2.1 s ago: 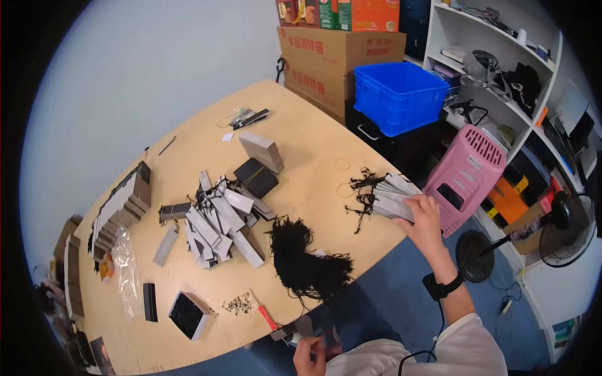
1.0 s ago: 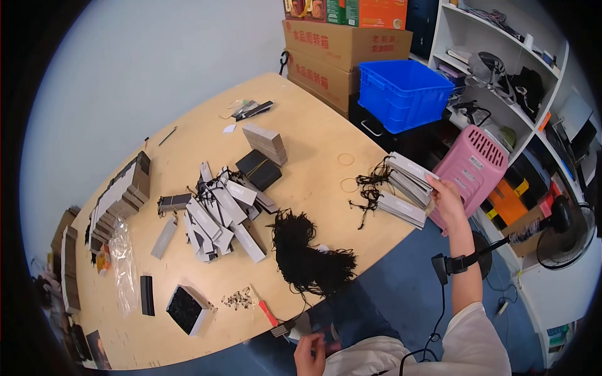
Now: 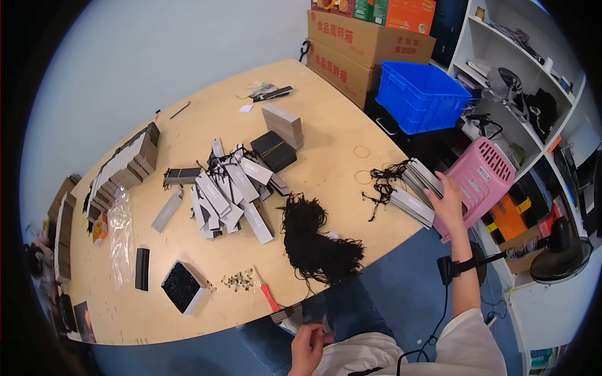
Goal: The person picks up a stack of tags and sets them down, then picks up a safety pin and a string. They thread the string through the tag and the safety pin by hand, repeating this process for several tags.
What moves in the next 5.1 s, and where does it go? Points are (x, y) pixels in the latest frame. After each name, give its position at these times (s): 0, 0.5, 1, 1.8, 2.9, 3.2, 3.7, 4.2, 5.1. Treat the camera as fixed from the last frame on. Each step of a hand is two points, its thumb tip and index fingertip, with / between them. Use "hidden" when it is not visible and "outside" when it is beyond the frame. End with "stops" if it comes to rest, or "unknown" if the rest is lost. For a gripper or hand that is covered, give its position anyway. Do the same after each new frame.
left hand: (320, 331)/(320, 328) (318, 333)/(319, 328) (316, 333)/(316, 328) (297, 337)/(298, 332) (295, 338)/(296, 333) (252, 333)/(251, 330) (231, 304)/(222, 296) (234, 291)/(230, 291) (234, 292)/(233, 295)
right hand: (431, 190)/(439, 174) (417, 184)/(427, 164) (412, 182)/(421, 172) (411, 175)/(417, 162) (397, 206)/(397, 181) (394, 201)/(395, 178) (286, 308)/(284, 300) (288, 308)/(282, 304) (314, 300)/(297, 300)

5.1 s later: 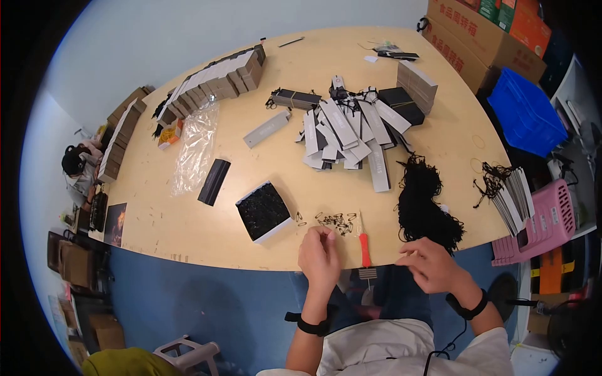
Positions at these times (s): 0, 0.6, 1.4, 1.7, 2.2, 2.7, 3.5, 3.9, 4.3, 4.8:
black string: (408, 253) (395, 232) (374, 246) (371, 247) (368, 245) hidden hidden (380, 269) (442, 274) (465, 243)
small safety pin: hidden (363, 236) (366, 247) (365, 246) (365, 245) hidden hidden (360, 265) stops
left hand: (331, 233)/(327, 236) (356, 239)/(354, 238) (359, 251)/(360, 246) (360, 249)/(357, 244) (360, 250)/(357, 244) (363, 251)/(361, 245) (365, 266)/(367, 262) (355, 265)/(354, 263) (353, 266)/(351, 263) (354, 270)/(353, 268)
right hand: (414, 267)/(402, 261) (397, 243)/(401, 237) (377, 251)/(376, 245) (376, 251)/(376, 244) (373, 249)/(375, 242) (372, 251)/(376, 251) (371, 264)/(376, 259) (385, 275)/(387, 270) (452, 284)/(457, 277) (486, 244)/(482, 235)

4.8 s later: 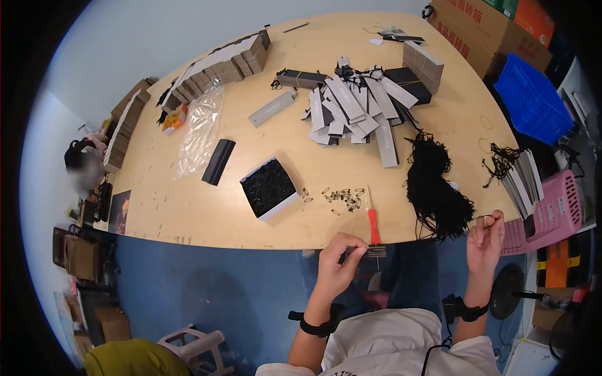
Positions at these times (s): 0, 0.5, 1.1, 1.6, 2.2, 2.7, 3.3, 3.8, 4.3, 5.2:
black string: (478, 218) (470, 222) (376, 249) (373, 251) (371, 250) hidden hidden (391, 284) (393, 287) (390, 283)
left hand: (363, 248)/(361, 245) (363, 250)/(361, 249) (366, 252)/(367, 249) (367, 252)/(366, 248) (367, 254)/(365, 252) (371, 268)/(371, 265) (386, 286)/(387, 286) (385, 290)/(387, 292) (388, 290)/(390, 283) (376, 284)/(382, 287)
right hand: (498, 221)/(495, 212) (489, 216)/(478, 208) (379, 253)/(380, 247) (376, 251)/(375, 245) (375, 255)/(376, 247) (377, 271)/(374, 266) (388, 287)/(392, 283) (391, 288)/(396, 283) (398, 286)/(401, 283) (396, 281)/(402, 275)

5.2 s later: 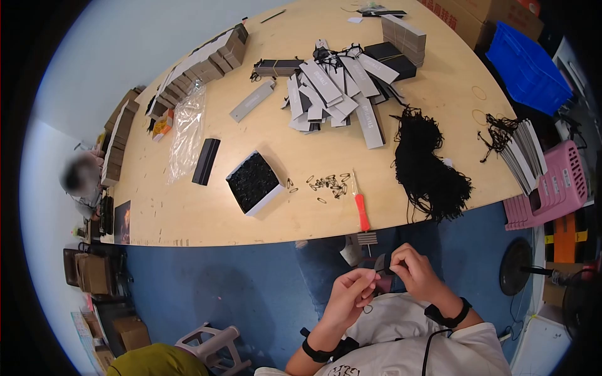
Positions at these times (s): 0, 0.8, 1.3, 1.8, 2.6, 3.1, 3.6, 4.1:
black string: (384, 271) (392, 278) (391, 283) (391, 281) (394, 283) (396, 276) (397, 281) (391, 286)
left hand: (368, 273)/(375, 276) (390, 285)/(391, 280) (389, 288)/(392, 284) (388, 284)/(390, 281) (387, 285)/(391, 282) (385, 288)/(390, 290) (393, 284)/(396, 280) (387, 281)/(389, 278)
right hand: (390, 268)/(396, 262) (393, 277)/(398, 274) (392, 280)/(394, 277) (396, 280)/(395, 280) (401, 284)/(402, 280) (407, 270)/(410, 265) (403, 277)/(405, 271) (397, 286)/(398, 282)

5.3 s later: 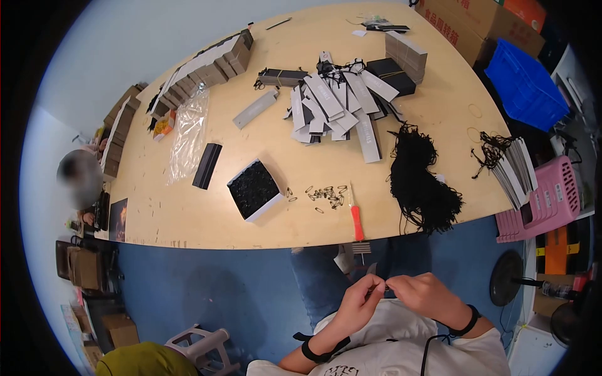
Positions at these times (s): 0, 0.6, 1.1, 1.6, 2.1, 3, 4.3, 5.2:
black string: hidden (391, 287) (388, 293) (387, 292) (387, 288) (389, 288) (391, 303) (386, 301)
left hand: (382, 288)/(383, 289) (385, 290)/(388, 285) (382, 294)/(383, 293) (378, 294)/(380, 289) (383, 291)/(383, 287) (382, 289)/(383, 287) (379, 306)/(385, 298) unknown
right hand: (397, 290)/(394, 283) (400, 286)/(399, 286) (397, 297)/(399, 290) (393, 294)/(395, 287) (399, 290)/(395, 284) (402, 291)/(396, 285) (401, 304)/(395, 302) (391, 302)/(391, 295)

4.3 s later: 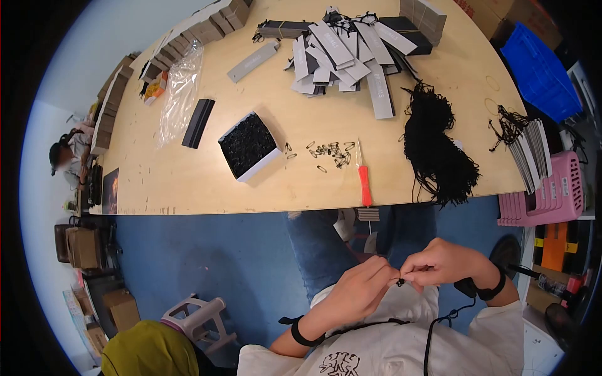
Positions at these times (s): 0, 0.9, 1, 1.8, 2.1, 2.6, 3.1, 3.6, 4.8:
black string: (401, 281) (396, 279) (395, 278) (396, 274) (395, 275) (393, 270) (394, 270) (397, 269) (399, 264)
right hand: (412, 284)/(405, 281) (401, 280)/(401, 273) (402, 278)/(403, 272) (404, 277)/(407, 268) (403, 274)/(405, 269) (404, 269)/(404, 265) (403, 268)/(407, 266) (410, 265)/(415, 265) (410, 268)/(412, 264)

